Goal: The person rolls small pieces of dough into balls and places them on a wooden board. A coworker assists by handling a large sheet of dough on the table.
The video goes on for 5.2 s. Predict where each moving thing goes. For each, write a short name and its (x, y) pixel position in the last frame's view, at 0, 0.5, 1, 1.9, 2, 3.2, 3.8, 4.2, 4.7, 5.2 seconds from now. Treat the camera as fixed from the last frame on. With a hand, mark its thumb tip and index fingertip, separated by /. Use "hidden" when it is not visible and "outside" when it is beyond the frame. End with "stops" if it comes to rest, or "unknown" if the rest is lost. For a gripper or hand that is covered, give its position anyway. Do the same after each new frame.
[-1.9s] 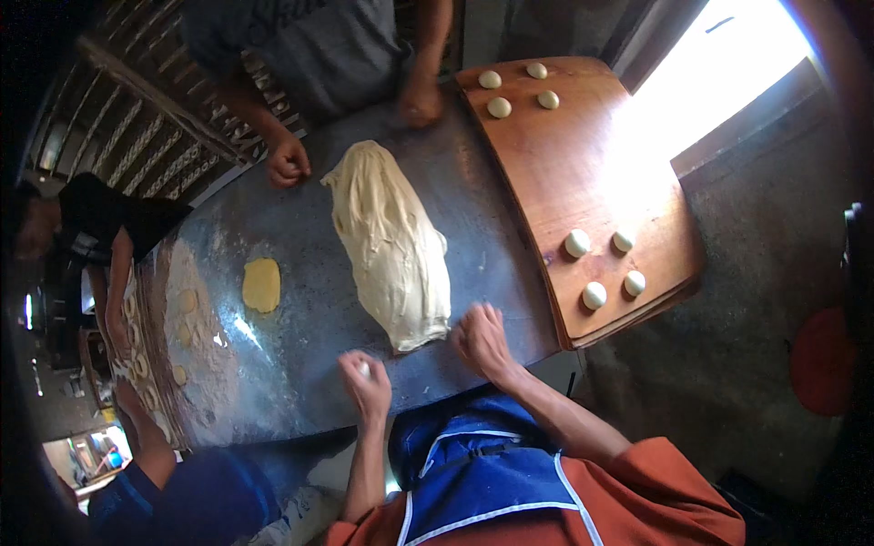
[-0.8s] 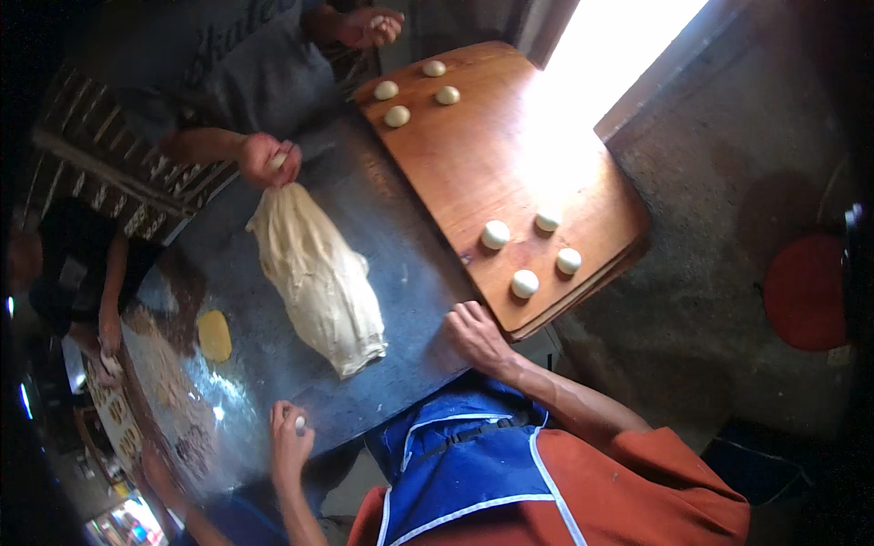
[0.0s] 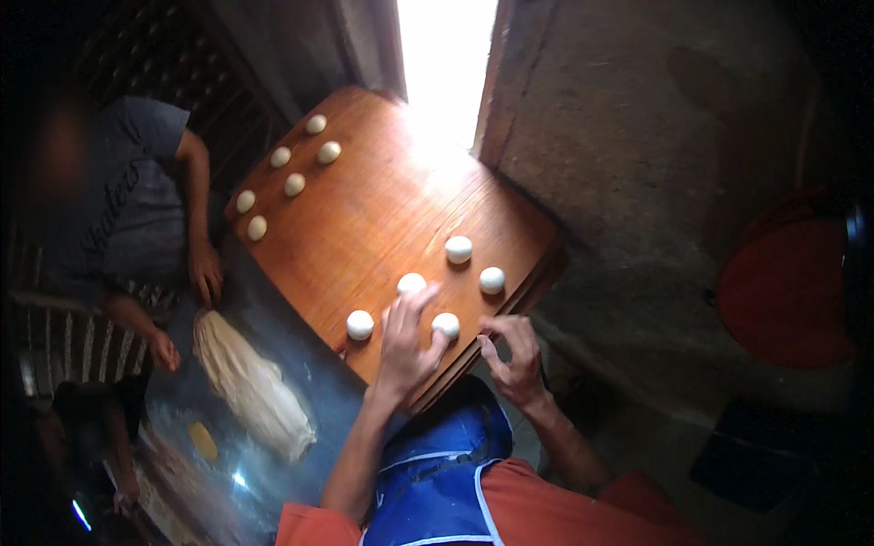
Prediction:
large sheet of dough: (254, 386) (254, 386) (259, 381) (243, 392) (243, 392) (243, 392) (243, 392) (243, 392) (243, 392) (226, 413)
small dough ball: hidden hidden hidden (307, 525) (297, 534) (272, 456) (275, 464) (277, 470) (280, 477) (298, 466)
small dough ball: hidden hidden hidden (265, 469) (280, 473) hidden hidden hidden (345, 418) (333, 482)
left hand: (437, 330)/(435, 289) (300, 452)/(275, 442) (312, 471)/(330, 460) (319, 533)/(324, 526) (300, 532)/(303, 524) (265, 440)/(262, 449) (269, 455)/(263, 462) (267, 444)/(262, 451) (286, 470)/(274, 469) (307, 459)/(298, 451)
right hand: (483, 341)/(486, 323) (350, 446)/(353, 442) (324, 454)/(330, 450) (261, 472)/(272, 473) (281, 467)/(280, 464) (329, 380)/(327, 373) (359, 376)/(356, 357) (350, 366)/(342, 338) (353, 417)/(344, 407) (342, 489)/(336, 477)

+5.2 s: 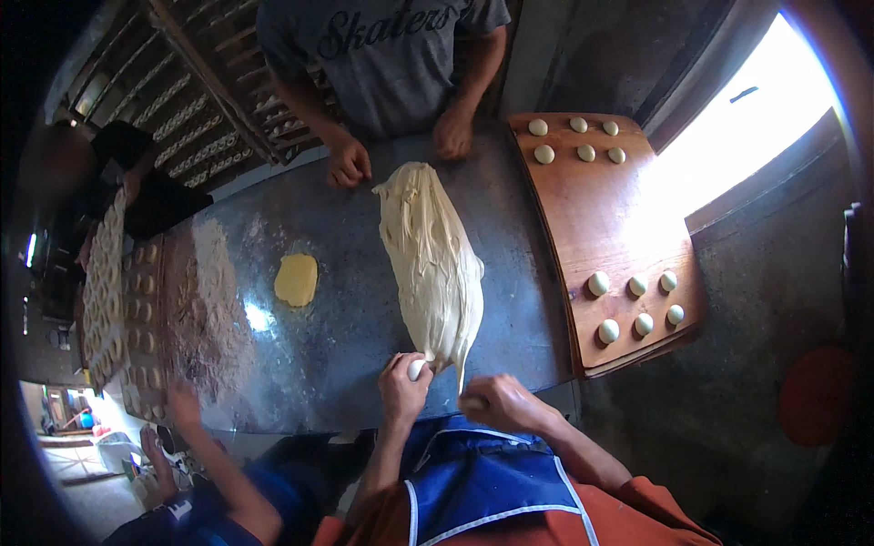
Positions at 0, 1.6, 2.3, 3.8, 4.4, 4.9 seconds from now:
small dough ball: (417, 369) hidden (703, 264) (699, 277) stops
small dough ball: (472, 403) hidden (662, 329) (704, 311) stops
small dough ball: hidden hidden hidden hidden (480, 393) (456, 433)
small dough ball: hidden hidden hidden (467, 381) (475, 509) hidden
left hand: (432, 367)/(426, 355) (385, 356)/(375, 353) (670, 282)/(704, 258) (463, 373)/(477, 386) (478, 354)/(482, 363) (468, 443)/(464, 430)
right hand: (471, 414)/(468, 400) (518, 332)/(527, 318) (647, 341)/(664, 323) (469, 356)/(463, 377) (462, 501)/(444, 481) (382, 396)/(385, 394)

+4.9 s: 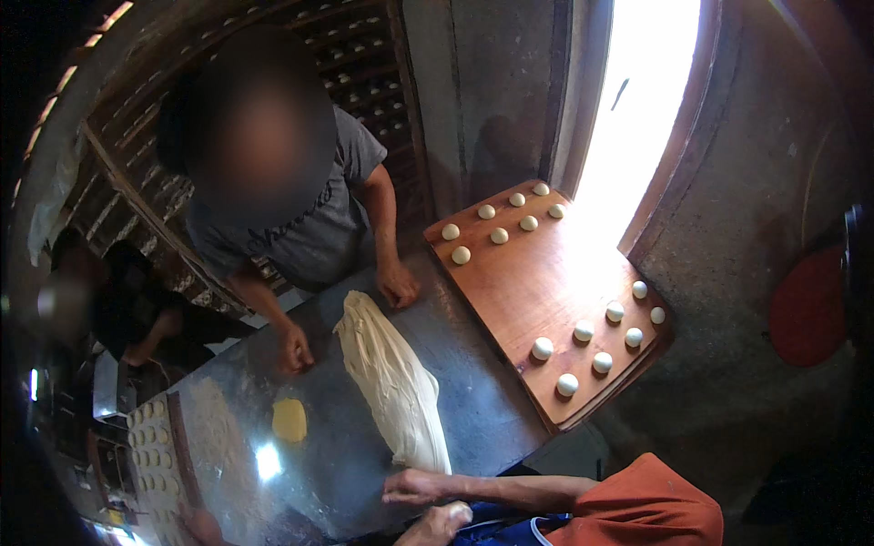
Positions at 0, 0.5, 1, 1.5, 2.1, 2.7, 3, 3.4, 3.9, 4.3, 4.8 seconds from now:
small dough ball: (462, 515) (435, 507) (411, 500) (394, 493) (388, 483) (373, 491) (385, 498) (386, 494) (398, 481) (425, 459) (456, 178)
small dough ball: hidden hidden hidden (486, 454) hidden hidden hidden hidden hidden hidden (491, 474)
left hand: (474, 519)/(468, 510) (371, 475)/(347, 471) (399, 454)/(382, 452) (398, 483)/(387, 480) (390, 477)/(378, 474) (382, 493)/(380, 481) (394, 501)/(393, 489) (394, 497)/(393, 484) (408, 488)/(404, 472) (439, 455)/(425, 433) (469, 164)/(427, 131)
right hand: (387, 501)/(393, 500) (481, 440)/(474, 411) (461, 431)/(469, 412) (480, 449)/(487, 439) (464, 447)/(472, 438) (438, 464)/(442, 456) (448, 509)/(453, 506) (458, 485)/(455, 470) (474, 477)/(464, 462) (490, 477)/(474, 455) (492, 478)/(482, 467)

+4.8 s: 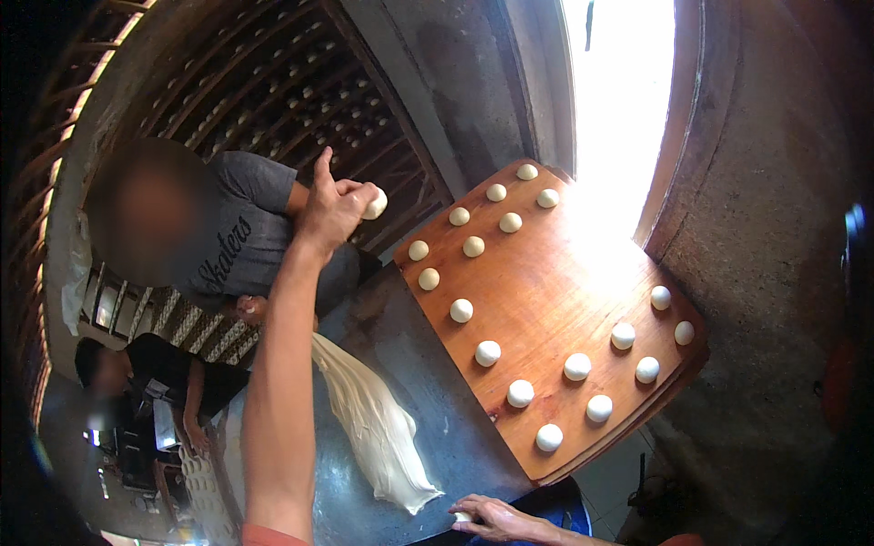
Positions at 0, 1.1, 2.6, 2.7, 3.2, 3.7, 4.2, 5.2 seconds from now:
small dough ball: (373, 203) (378, 510) (398, 509) (394, 526) (380, 525) (513, 285) stops
small dough ball: (464, 517) hidden hidden hidden hidden (543, 317) (555, 318) (555, 318)
left hand: (377, 186)/(331, 154) (385, 498)/(370, 496) (398, 499)/(386, 501) (396, 515)/(385, 515) (388, 519)/(389, 510) (513, 304)/(505, 251) (436, 463)/(437, 457) outside
right hand: (462, 522)/(456, 509) (470, 476)/(477, 465) (465, 473)/(472, 465) (477, 474)/(480, 463) (479, 489)/(478, 480) (527, 334)/(561, 285) (564, 414)/(592, 373) (454, 471)/(453, 457)

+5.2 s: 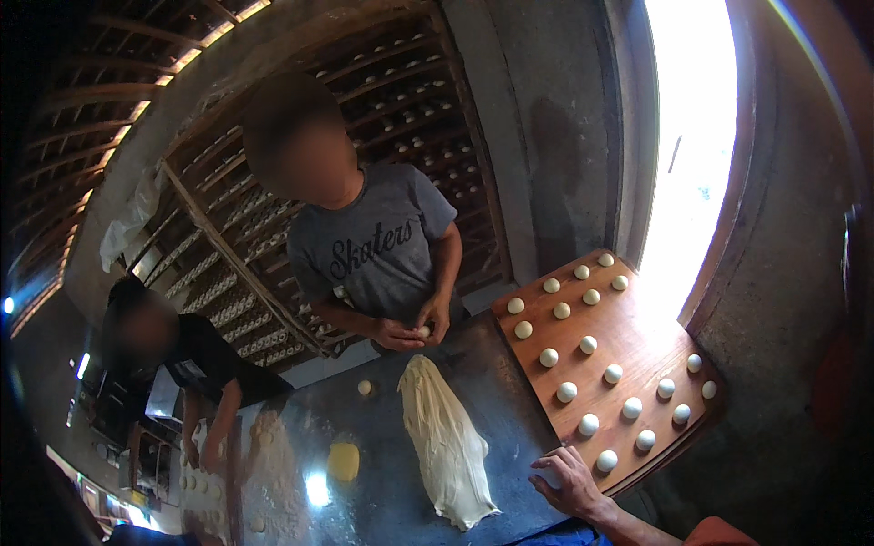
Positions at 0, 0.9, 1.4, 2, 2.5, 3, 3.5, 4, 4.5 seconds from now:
large sheet of dough: (445, 441) (445, 441) (461, 425) (459, 434) (451, 447) stops
small dough ball: hidden hidden hidden hidden outside (428, 535) outside (413, 539) (423, 529)
small dough ball: hidden hidden hidden hidden outside (465, 537) outside outside (535, 501)
left hand: outside (458, 532)/(432, 507) (476, 536)/(468, 526) (491, 508)/(496, 513) outside (436, 534)/(427, 505) outside (412, 532)/(404, 518) (429, 529)/(415, 527)
right hand: (531, 482)/(536, 466) (516, 515)/(517, 507) (472, 516)/(468, 524) outside/(446, 523) outside/(404, 541) (459, 542)/(454, 518) outside/(496, 542) outside (531, 507)/(541, 490)

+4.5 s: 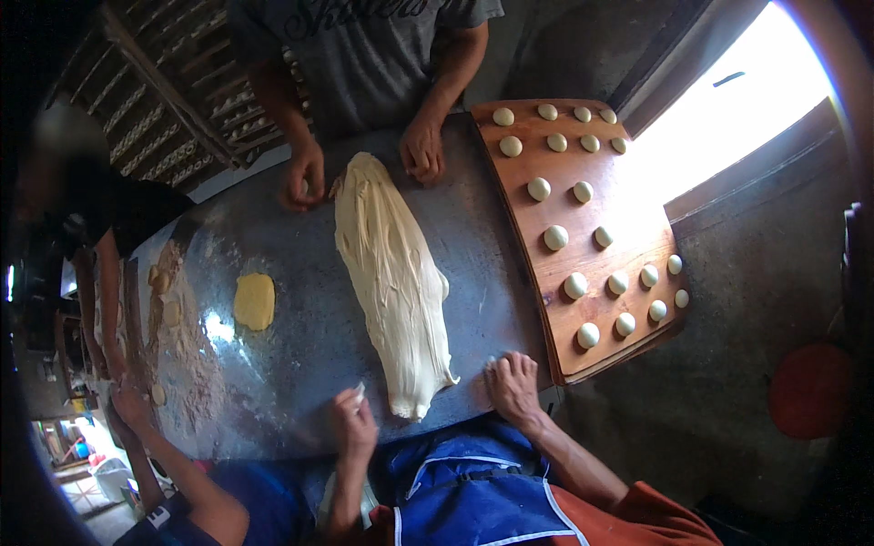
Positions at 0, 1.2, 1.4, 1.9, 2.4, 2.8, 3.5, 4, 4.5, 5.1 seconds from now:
small dough ball: (358, 394) (314, 388) (308, 387) (348, 407) (334, 406) (646, 223) (647, 232) hidden hidden hidden
small dough ball: (492, 364) hidden hidden (482, 379) hidden hidden (674, 234) hidden hidden hidden
left hand: (364, 392)/(347, 391) (339, 369)/(329, 369) (321, 374)/(311, 374) (337, 389)/(330, 389) (334, 411)/(341, 397) (622, 245)/(652, 207) (494, 414)/(481, 394) (488, 462)/(478, 450) (452, 320)/(442, 301) (418, 404)/(376, 375)
right hand: (485, 370)/(497, 351) (453, 349)/(470, 337) (469, 341)/(484, 327) (471, 367)/(482, 355) (482, 371)/(486, 368) (545, 368)/(550, 350) (641, 349)/(651, 334) (580, 355)/(595, 340) (475, 422)/(457, 385) (428, 370)/(411, 331)

